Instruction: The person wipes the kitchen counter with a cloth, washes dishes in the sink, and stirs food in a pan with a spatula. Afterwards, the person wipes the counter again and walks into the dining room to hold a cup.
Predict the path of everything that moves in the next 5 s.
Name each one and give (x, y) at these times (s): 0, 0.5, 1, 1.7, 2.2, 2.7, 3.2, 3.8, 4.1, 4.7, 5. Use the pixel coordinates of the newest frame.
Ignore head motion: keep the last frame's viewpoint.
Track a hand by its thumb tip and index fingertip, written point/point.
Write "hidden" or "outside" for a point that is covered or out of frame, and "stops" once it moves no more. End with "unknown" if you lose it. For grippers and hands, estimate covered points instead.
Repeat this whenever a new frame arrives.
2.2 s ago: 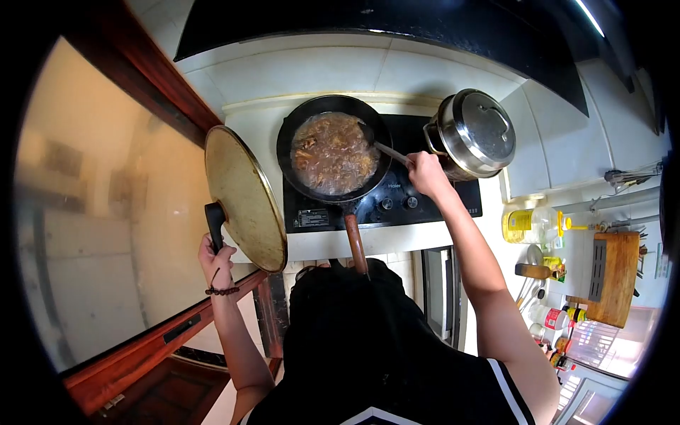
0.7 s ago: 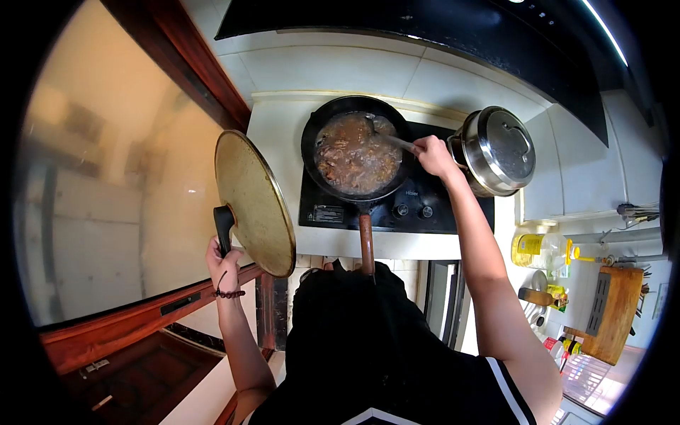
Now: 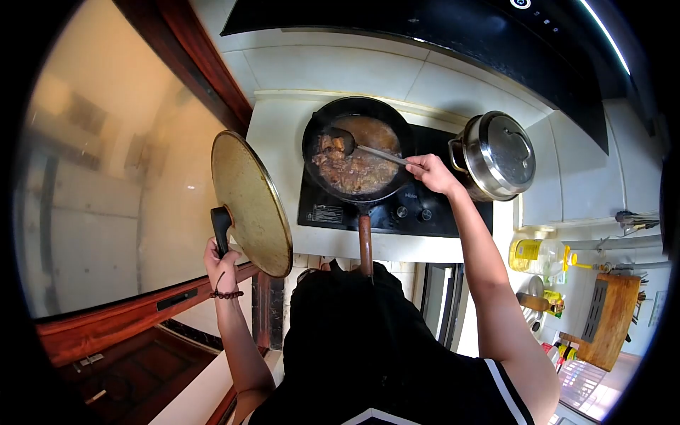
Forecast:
metal spatula: (375, 152) (394, 154) (439, 167) (383, 159) (383, 160) (416, 146) (403, 144) (385, 151) (396, 160) (406, 167) (399, 201)
right hand: (408, 165)/(407, 167) (424, 167)/(423, 160) (465, 177)/(463, 173) (409, 168)/(406, 169) (414, 174)/(411, 167) (440, 163)/(439, 156) (424, 148)/(424, 146) (414, 161)/(411, 153) (431, 172)/(427, 164) (437, 184)/(434, 175) (444, 217)/(430, 201)

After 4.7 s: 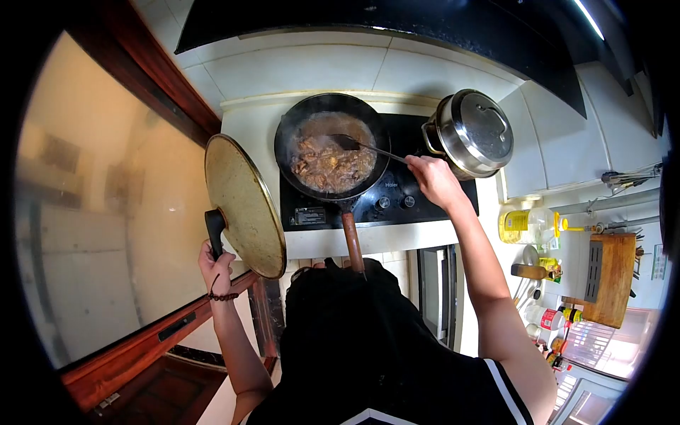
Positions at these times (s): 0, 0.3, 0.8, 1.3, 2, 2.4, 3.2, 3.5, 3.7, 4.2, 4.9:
round wok lid with black handle: (244, 206) (242, 205) (243, 204) (241, 203) (248, 202) (242, 204) (246, 202) (245, 196) (258, 166) (301, 144) (337, 152)
metal spatula: (382, 153) (379, 186) (382, 166) (372, 160) (359, 168) (367, 175) (377, 178) (380, 185) (389, 180) (410, 206) (441, 252)
left hand: (229, 251)/(221, 242) (228, 251)/(219, 242) (226, 248)/(217, 239) (222, 246)/(214, 237) (224, 245)/(218, 235) (223, 246)/(216, 236) (224, 242)/(218, 233) (221, 236)/(216, 227) (226, 197)/(220, 186) (281, 149)/(270, 136) (328, 156)/(319, 143)
right hand: (414, 166)/(410, 157) (424, 195)/(409, 181) (403, 184)/(391, 169) (397, 182)/(387, 168) (376, 191)/(376, 190) (384, 191)/(380, 197) (397, 208)/(399, 203) (401, 221)/(402, 214) (408, 215)/(409, 213) (428, 245)/(422, 246) (455, 295)/(448, 295)

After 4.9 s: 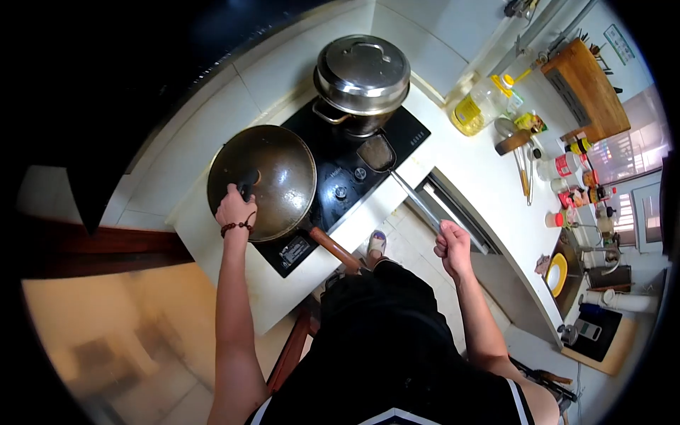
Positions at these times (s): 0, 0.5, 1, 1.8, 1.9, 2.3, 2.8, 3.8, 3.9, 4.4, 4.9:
metal spatula: (408, 191) (409, 191) (524, 213) (538, 211) stops
pinkish-gray cleaning cloth: (543, 266) (543, 266) (543, 266) (543, 266) (543, 266) (546, 266) (540, 250) (469, 161) (447, 153) (419, 167) (428, 158)
left hand: (251, 194)/(237, 190) (332, 219)/(324, 212) (479, 241)/(475, 241) (492, 229)/(487, 231) (494, 227)/(488, 229) (506, 231)/(498, 231) (523, 253)/(518, 253) (431, 233)/(427, 236) (427, 233)/(423, 236) (432, 236)/(427, 241) (399, 295)/(396, 300)
right hand: (444, 220)/(439, 225) (452, 221)/(448, 226) (537, 244)/(534, 243) (538, 236)/(545, 228) (534, 238)/(541, 230) (550, 250)/(559, 243) (555, 239)/(562, 232) (478, 155)/(481, 144) (454, 144)/(457, 134) (429, 163)/(427, 148) (425, 156)/(425, 153)

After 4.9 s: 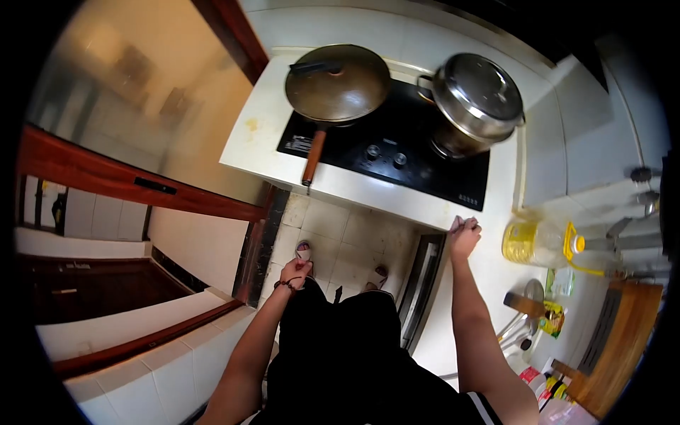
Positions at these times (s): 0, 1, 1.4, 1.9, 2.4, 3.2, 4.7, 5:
pinkish-gray cleaning cloth: (459, 224) (236, 152) (274, 105) (265, 115) (270, 161) (254, 200) outside (388, 423)
left hand: (309, 261)/(304, 262) (221, 239)/(222, 244) (227, 246)/(228, 248) (230, 172)/(229, 166) (238, 211)/(239, 209) (233, 210)/(240, 203) outside outside
right hand: (458, 214)/(461, 214) (226, 145)/(224, 146) (269, 110)/(267, 107) (264, 121)/(262, 116) (262, 164)/(259, 156) (247, 195)/(249, 191) outside outside

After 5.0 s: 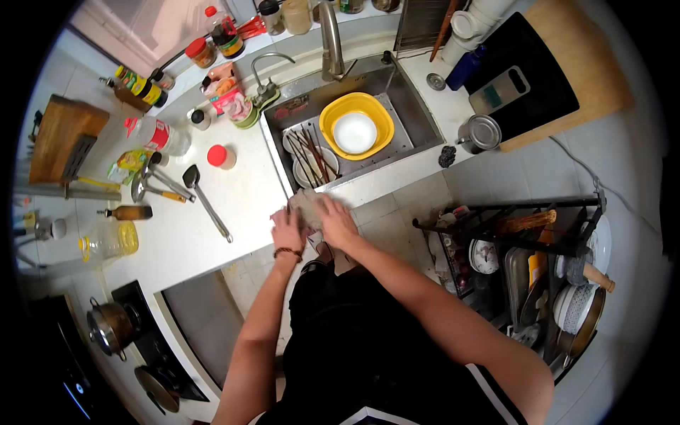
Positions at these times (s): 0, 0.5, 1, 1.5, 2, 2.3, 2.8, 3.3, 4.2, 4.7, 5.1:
pinkish-gray cleaning cloth: (305, 209) (352, 189) (406, 164) (330, 196) (297, 202) (285, 196) (266, 127) (289, 190) (249, 191) (249, 191) hidden
left hand: (303, 226)/(293, 206) (354, 208)/(352, 187) (404, 185)/(407, 167) (326, 219)/(326, 205) (278, 201)/(279, 198) (267, 192)/(268, 184) unknown
right hand: (326, 221)/(319, 197) (361, 205)/(357, 185) (417, 179)/(414, 158) (344, 205)/(330, 196) (288, 191)/(281, 186) (274, 190)/(265, 179) (257, 120)/(253, 110) (293, 194)/(277, 188) (283, 265)/(279, 262) (263, 319)/(264, 314) (279, 398)/(281, 397)

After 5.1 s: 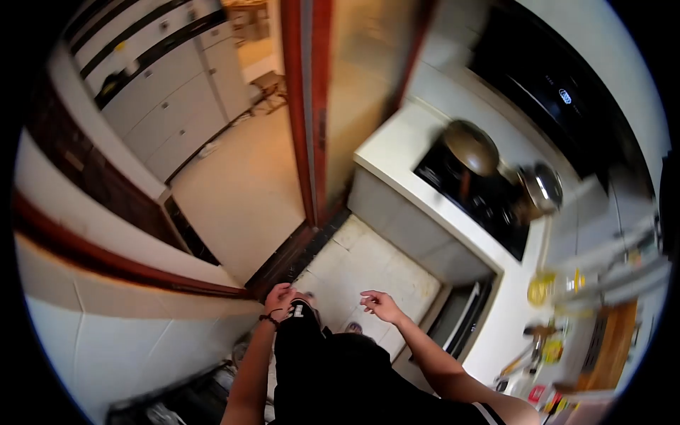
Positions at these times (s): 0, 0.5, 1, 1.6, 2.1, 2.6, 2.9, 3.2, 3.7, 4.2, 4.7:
smoky translucent cup: hidden hidden hidden hidden (490, 76) (490, 76) (490, 76) (490, 76) (490, 76) (502, 46) (501, 25)
left hand: (294, 287)/(290, 283) (213, 196)/(213, 196) (214, 127)/(213, 131) (237, 72)/(236, 76) (341, 31)/(342, 34) (389, 31)/(390, 34) (437, 36)/(440, 38) (471, 48)/(474, 50) (489, 69)/(493, 72) (499, 38)/(505, 38) (496, 18)/(502, 16)
right hand: (365, 299)/(361, 293) (236, 174)/(238, 162) (252, 115)/(262, 114) (290, 54)/(299, 56) (351, 56)/(358, 63) (408, 34)/(415, 39) (437, 39)/(444, 44) (470, 55)/(478, 62) (490, 67)/(498, 73) (500, 39)/(509, 41) (505, 21)/(507, 21)

